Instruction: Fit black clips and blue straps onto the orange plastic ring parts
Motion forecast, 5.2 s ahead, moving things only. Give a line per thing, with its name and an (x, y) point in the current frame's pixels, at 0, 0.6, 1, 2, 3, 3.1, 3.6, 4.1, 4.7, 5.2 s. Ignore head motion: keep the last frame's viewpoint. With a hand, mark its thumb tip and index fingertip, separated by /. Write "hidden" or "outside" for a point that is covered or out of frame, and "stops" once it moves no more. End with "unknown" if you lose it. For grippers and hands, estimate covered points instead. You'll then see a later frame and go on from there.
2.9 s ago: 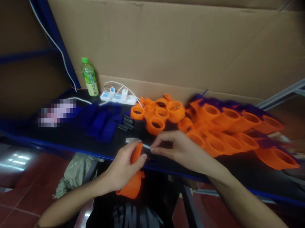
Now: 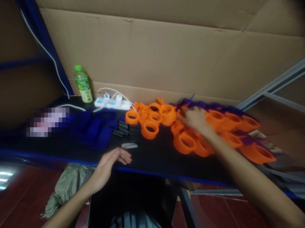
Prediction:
orange plastic ring part: (166, 113) (166, 113) (175, 104) (104, 172) (125, 179) (126, 179) (117, 174) (119, 170) (123, 170) (116, 172)
small metal blade: hidden hidden hidden (126, 146) (130, 142) (129, 142) (120, 138) (115, 136) (115, 138) (111, 137)
black clip: hidden hidden hidden hidden hidden hidden hidden (126, 121) (117, 142) (115, 140)
left hand: (119, 148)/(129, 155) (122, 150)/(130, 155) (124, 153)/(131, 156) (105, 141)/(115, 141) (131, 147)/(133, 144) (132, 148)/(133, 146) (119, 140)/(123, 139) (116, 140)/(120, 138) (121, 143)/(119, 139) (114, 139)/(118, 141)
right hand: (177, 115)/(183, 114) (170, 109)/(172, 105) (180, 103)/(180, 103) (135, 150)/(128, 147) (135, 143)/(134, 143) (133, 142)/(132, 142) (127, 125)/(125, 121) (126, 122)/(125, 120) (124, 143)/(119, 138) (121, 127)/(118, 124)

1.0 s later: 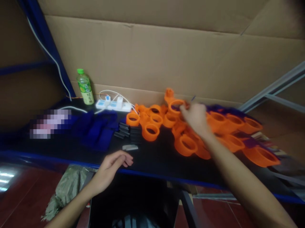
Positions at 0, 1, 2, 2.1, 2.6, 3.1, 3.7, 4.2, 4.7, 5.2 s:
orange plastic ring part: (175, 105) (105, 174) (126, 180) (127, 180) (118, 175) (120, 171) (124, 172) (117, 174) (114, 174) (119, 174)
small metal blade: hidden (126, 147) (131, 143) (130, 143) (121, 140) (116, 138) (116, 139) (112, 138) stops
black clip: hidden hidden hidden hidden hidden (127, 122) (118, 143) (116, 141) (113, 141) (116, 140)
small blue plastic piece: hidden hidden hidden hidden hidden hidden hidden hidden (115, 120) (122, 137)
left hand: (125, 154)/(131, 157) (106, 142)/(116, 142) (132, 149)/(134, 146) (132, 149)/(134, 147) (120, 142)/(124, 141) (117, 141)/(121, 140) (122, 144)/(120, 140) (114, 140)/(118, 142) (108, 138)/(123, 144) (115, 139)/(121, 142)
right hand: (181, 105)/(181, 104) (135, 151)/(129, 148) (136, 144)/(134, 145) (134, 144)/(133, 143) (128, 126)/(126, 122) (127, 124)/(126, 121) (125, 144)/(119, 140) (122, 129)/(119, 126) (119, 117)/(116, 118) (126, 136)/(118, 133)

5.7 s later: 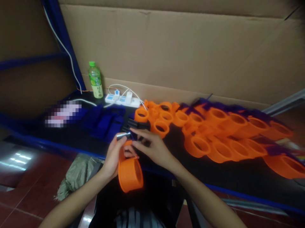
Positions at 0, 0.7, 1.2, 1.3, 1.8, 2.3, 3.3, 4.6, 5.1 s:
orange plastic ring part: (130, 169) (122, 178) (125, 184) (121, 185) (126, 178) (123, 181) (116, 174) (133, 158) (136, 166)
small metal blade: (123, 134) (128, 138) (130, 144) (132, 146) (128, 146) (124, 145) hidden hidden (124, 153)
black clip: (124, 137) (128, 142) (130, 148) (131, 150) hidden hidden hidden hidden hidden
small blue plastic piece: (134, 136) (136, 146) (137, 152) (137, 156) (135, 151) (124, 157) (113, 144) (122, 137) (129, 169)
blue strap piece: hidden hidden hidden hidden (115, 130) (114, 131) (116, 124) (136, 138) (146, 163)
left hand: (127, 137)/(127, 137) (133, 146)/(134, 143) (134, 153)/(134, 143) (133, 156)/(135, 145) (139, 157)/(136, 144) (131, 156)/(134, 144) (115, 142)/(127, 139) (128, 138)/(124, 131) (138, 172)/(134, 140)
right hand: (134, 142)/(131, 129) (138, 153)/(134, 141) (139, 160)/(139, 136) (138, 164)/(136, 142) (140, 157)/(135, 136) (117, 131)/(125, 135) (124, 123)/(124, 122) (145, 146)/(143, 150) (143, 153)/(143, 149)

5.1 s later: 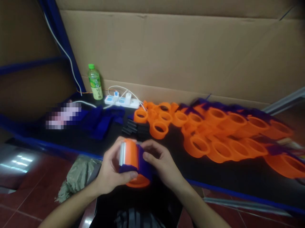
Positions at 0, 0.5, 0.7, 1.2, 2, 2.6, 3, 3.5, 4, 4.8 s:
orange plastic ring part: (134, 166) (136, 171) (136, 170) (158, 147) (197, 111) (196, 111) (196, 111) (193, 111) (194, 114) (188, 113)
small metal blade: (122, 153) (130, 165) (133, 159) hidden hidden hidden hidden hidden hidden hidden
small blue plastic piece: (128, 169) (131, 182) (133, 174) hidden hidden hidden hidden hidden hidden hidden
blue strap piece: (144, 163) (148, 175) (149, 172) (151, 130) (196, 101) (196, 102) (196, 102) (195, 102) (191, 105) (186, 106)
left hand: (136, 172)/(132, 141) (142, 189)/(143, 151) (144, 181)/(143, 149) (134, 151)/(128, 132) (139, 153)/(144, 151) (141, 157)/(147, 161) (142, 159)/(147, 163) stops
right hand: (141, 154)/(141, 149) (145, 159)/(148, 162) (147, 156)/(148, 162) (159, 158)/(163, 131) (194, 112)/(206, 102) (193, 114)/(204, 102) (192, 114)/(202, 101) (178, 120)/(181, 120) (189, 114)/(194, 102) (190, 117)/(195, 102)

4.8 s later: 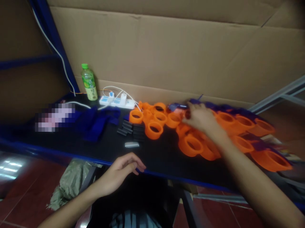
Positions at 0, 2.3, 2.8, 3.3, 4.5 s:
orange plastic ring part: (182, 113) hidden (180, 111) (191, 106) (190, 114)
blue strap piece: (180, 106) hidden hidden (192, 97) (193, 103)

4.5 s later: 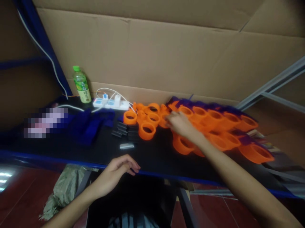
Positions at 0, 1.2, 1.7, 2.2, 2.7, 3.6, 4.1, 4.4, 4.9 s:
orange plastic ring part: (165, 120) (109, 168) (110, 169) (112, 170) (116, 175) (115, 169) (120, 174) (118, 175) (109, 176)
small metal blade: hidden (125, 145) (127, 143) (126, 144) (123, 140) (117, 135) (115, 139) (114, 138) (110, 138)
black clip: hidden hidden hidden hidden hidden (131, 138) (115, 144) (114, 143) (111, 142)
left hand: (133, 161)/(138, 167) (110, 141)/(121, 141) (112, 142)/(114, 139) (112, 141)/(113, 139) (120, 147)/(121, 143) (115, 141)/(118, 139) (120, 148)/(119, 141) (116, 145)/(119, 143) (106, 137)/(121, 147)
right hand: (167, 121)/(167, 122) (134, 148)/(130, 148) (133, 145)/(134, 146) (132, 144)/(132, 144) (127, 140)/(129, 141) (137, 142)/(133, 137) (124, 146)/(121, 143) (123, 145)/(118, 142) (112, 124)/(110, 122)

